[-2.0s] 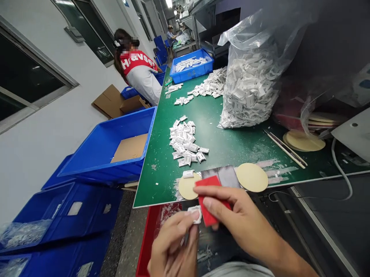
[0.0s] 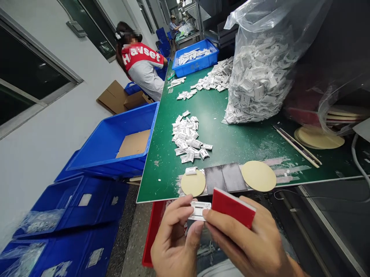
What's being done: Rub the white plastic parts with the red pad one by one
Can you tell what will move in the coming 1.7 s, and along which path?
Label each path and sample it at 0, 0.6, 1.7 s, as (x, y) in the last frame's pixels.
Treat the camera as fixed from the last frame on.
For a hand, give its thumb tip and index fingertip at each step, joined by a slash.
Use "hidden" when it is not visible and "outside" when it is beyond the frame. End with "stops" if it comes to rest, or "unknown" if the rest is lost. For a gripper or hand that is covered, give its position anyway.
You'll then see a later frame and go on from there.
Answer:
red sanding pad: (233, 209) (239, 246) (236, 202)
small white plastic part: (200, 211) (204, 216) (206, 225)
left hand: (199, 218)/(191, 213) (201, 219)/(195, 200) (206, 222)/(204, 217)
right hand: (215, 217)/(206, 216) (217, 225)/(213, 226) (220, 213)/(216, 210)

